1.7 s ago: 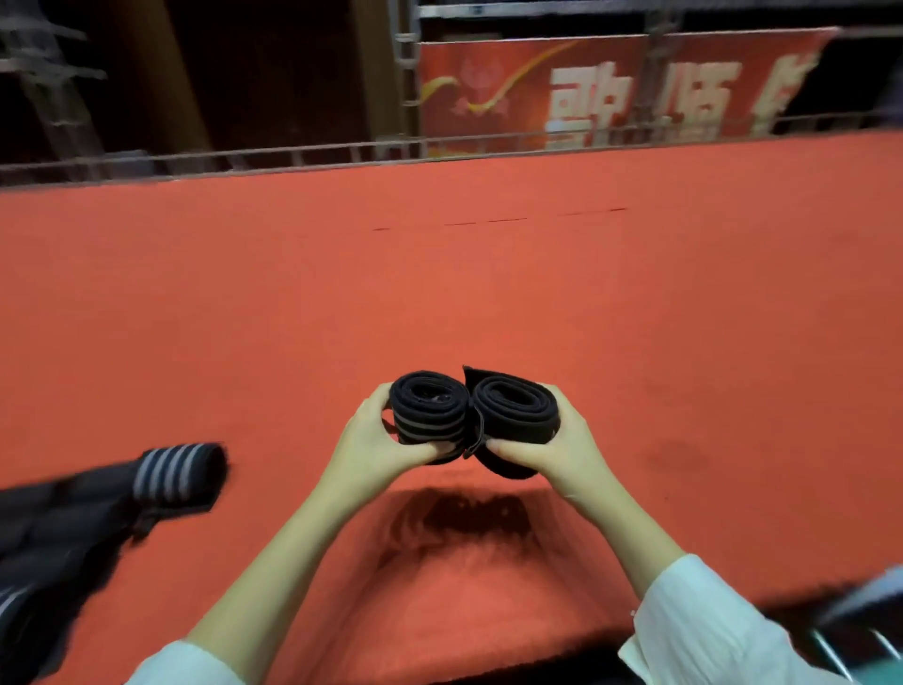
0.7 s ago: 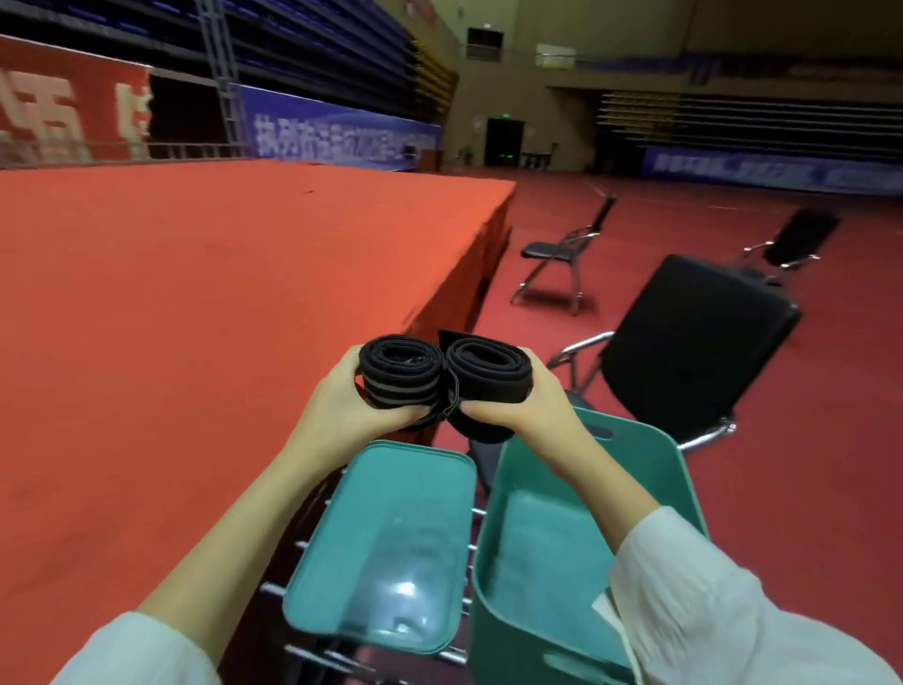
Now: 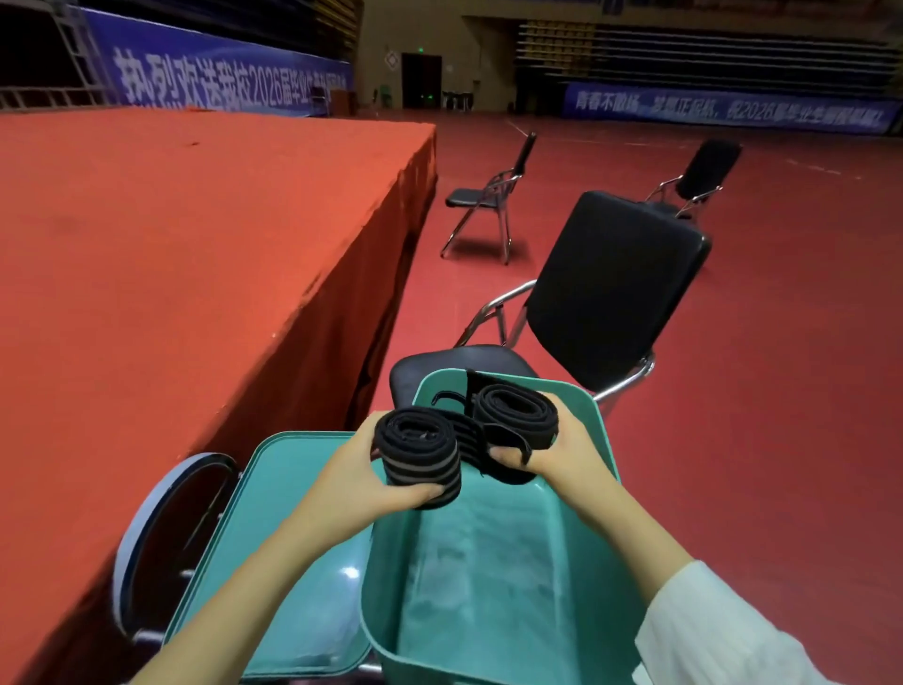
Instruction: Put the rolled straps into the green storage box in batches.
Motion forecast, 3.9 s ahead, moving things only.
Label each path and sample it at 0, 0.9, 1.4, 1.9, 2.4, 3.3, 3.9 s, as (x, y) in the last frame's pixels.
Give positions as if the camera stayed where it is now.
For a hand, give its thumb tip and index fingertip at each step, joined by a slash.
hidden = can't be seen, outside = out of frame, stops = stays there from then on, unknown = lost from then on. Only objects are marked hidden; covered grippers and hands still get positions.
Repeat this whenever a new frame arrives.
rolled black strap with one grey band: (514, 427) (455, 426) (447, 450) (445, 461) (449, 471) (444, 458) (447, 463)
rolled black strap with wide grey stripes: (419, 455) (412, 505) (401, 508) (398, 512) (401, 509) stops
left hand: (439, 490)/(422, 427) (433, 547)/(421, 471) (420, 553)/(409, 477) (414, 556)/(409, 476) (419, 556)/(410, 477) (417, 558)/(412, 479) (420, 556)/(417, 472)
right hand: (490, 454)/(502, 405) (458, 470)/(463, 419) (456, 497)/(454, 452) (447, 507)/(450, 463) (454, 506)/(456, 471) (437, 501)/(458, 456) (453, 494)/(484, 458)

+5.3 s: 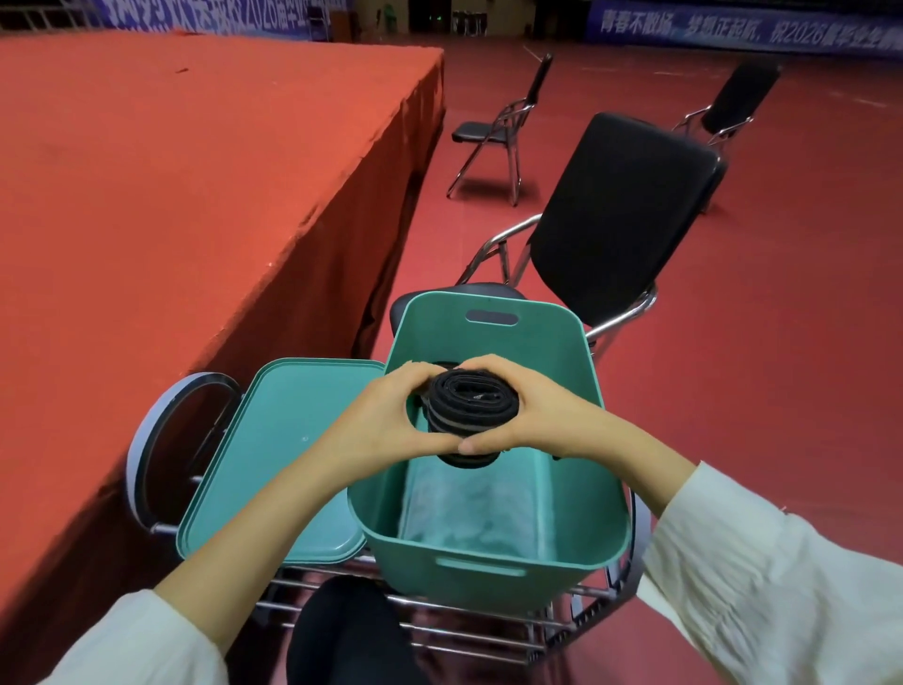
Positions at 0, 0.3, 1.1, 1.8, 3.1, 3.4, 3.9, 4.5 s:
rolled black strap with wide grey stripes: (470, 411) (479, 392) (493, 390) (492, 398) (492, 394) (497, 396) (497, 396) hidden
left hand: (470, 445)/(467, 387) (448, 410)/(430, 359) (421, 413)/(417, 380) (416, 413)/(412, 381) (419, 413)/(412, 383) (424, 406)/(415, 382) (377, 377)/(363, 337) outside
right hand: (461, 449)/(453, 383) (475, 418)/(472, 362) (496, 406)/(494, 366) (497, 413)/(493, 374) (494, 403)/(514, 365) (502, 386)/(519, 353) (466, 351)/(469, 311) outside

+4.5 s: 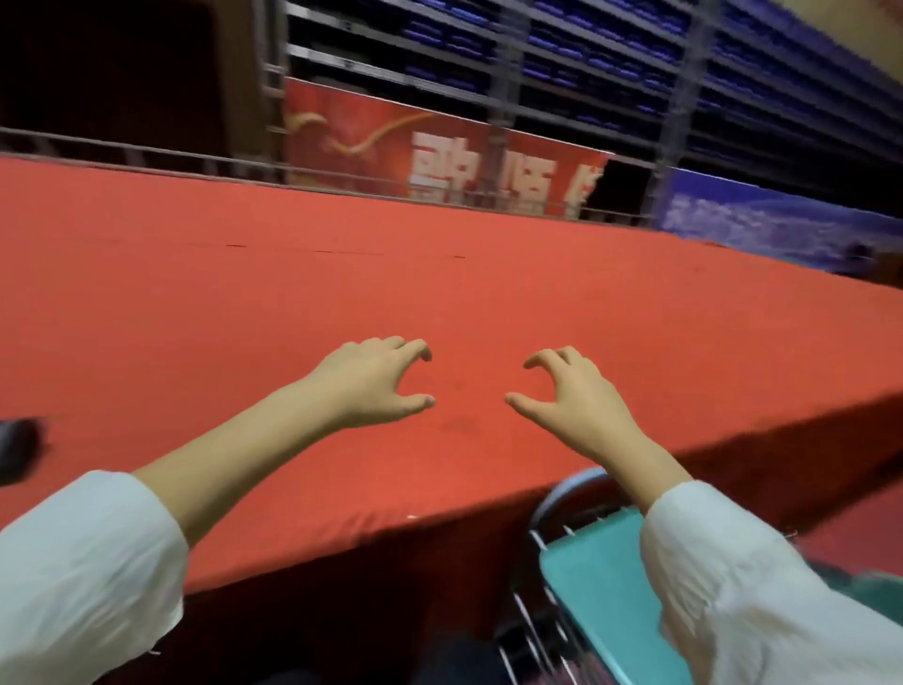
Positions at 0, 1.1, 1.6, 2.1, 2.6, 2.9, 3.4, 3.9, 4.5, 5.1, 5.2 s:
rolled black strap with wide grey stripes: (16, 449) (16, 449) outside (15, 453) (17, 474) (19, 510) (15, 527) (203, 413) (607, 370) outside outside
rolled black strap with wide grey stripes: hidden outside outside outside outside outside outside (34, 425) (538, 343) (877, 563) (881, 602)
left hand: (436, 394)/(431, 352) outside outside outside outside outside outside (61, 450)/(38, 400) (549, 360)/(542, 323) (884, 599)/(879, 531) (892, 638)/(889, 566)
right hand: (505, 393)/(524, 365) outside outside outside/(12, 424) outside outside outside (160, 439)/(180, 388) (595, 385)/(614, 354) outside outside

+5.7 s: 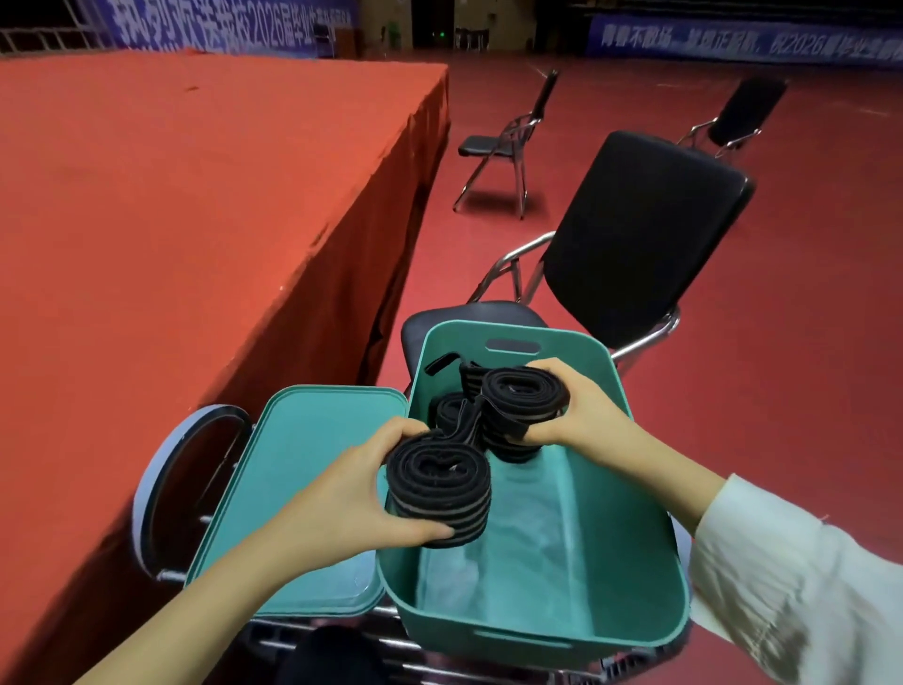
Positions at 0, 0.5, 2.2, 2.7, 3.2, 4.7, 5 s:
rolled black strap with wide grey stripes: (522, 405) (539, 388) hidden hidden (446, 463) stops
rolled black strap with wide grey stripes: (439, 487) (448, 493) (432, 522) (432, 520) (429, 518) (516, 483) (506, 473)
left hand: (452, 530)/(443, 449) (462, 543)/(449, 455) (433, 572)/(439, 482) (432, 568)/(438, 478) (428, 566)/(431, 480) (433, 497)/(418, 438) (442, 502)/(432, 448)
right hand: (515, 438)/(517, 382) (530, 410)/(537, 362) unknown

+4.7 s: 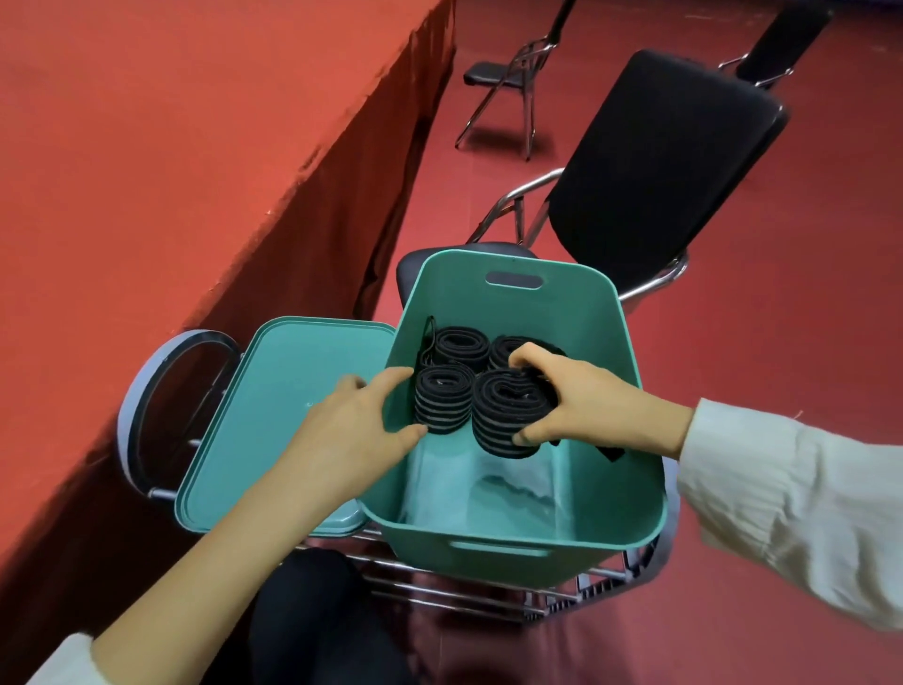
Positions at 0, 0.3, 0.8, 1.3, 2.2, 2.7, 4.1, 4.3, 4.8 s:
rolled black strap with wide grey stripes: (512, 411) (501, 405) (498, 403) (497, 396) (498, 396) (500, 398) hidden hidden hidden
left hand: (427, 421)/(413, 365) (436, 426)/(428, 375) (439, 429)/(429, 380) (435, 419)/(423, 373) (437, 419)/(424, 376) (447, 410)/(426, 364) unknown
right hand: (516, 439)/(510, 381) (508, 429)/(503, 372) (508, 428)/(506, 377) (503, 419)/(499, 371) (495, 426)/(502, 362) (495, 391)/(511, 344) unknown

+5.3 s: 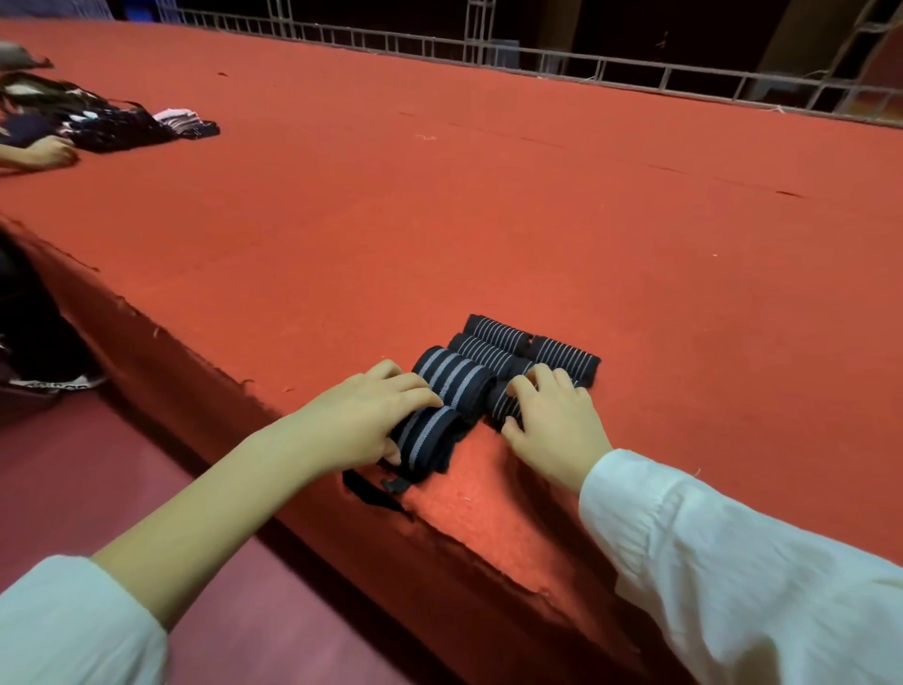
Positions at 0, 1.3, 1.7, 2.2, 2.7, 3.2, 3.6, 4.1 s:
rolled black strap with wide grey stripes: (425, 436) (331, 393) (325, 388) (329, 383) (379, 311) outside hidden hidden
rolled black strap with wide grey stripes: (454, 379) (419, 379) (414, 382) (417, 360) (507, 310) outside hidden hidden
left hand: (406, 452)/(447, 394) (367, 420)/(341, 370) (372, 414)/(330, 358) (362, 411)/(332, 356) (414, 346)/(380, 280) outside unknown
right hand: (508, 409)/(513, 386) (407, 402)/(437, 357) (406, 407)/(424, 354) (397, 390)/(424, 340) (472, 342)/(509, 278) outside unknown

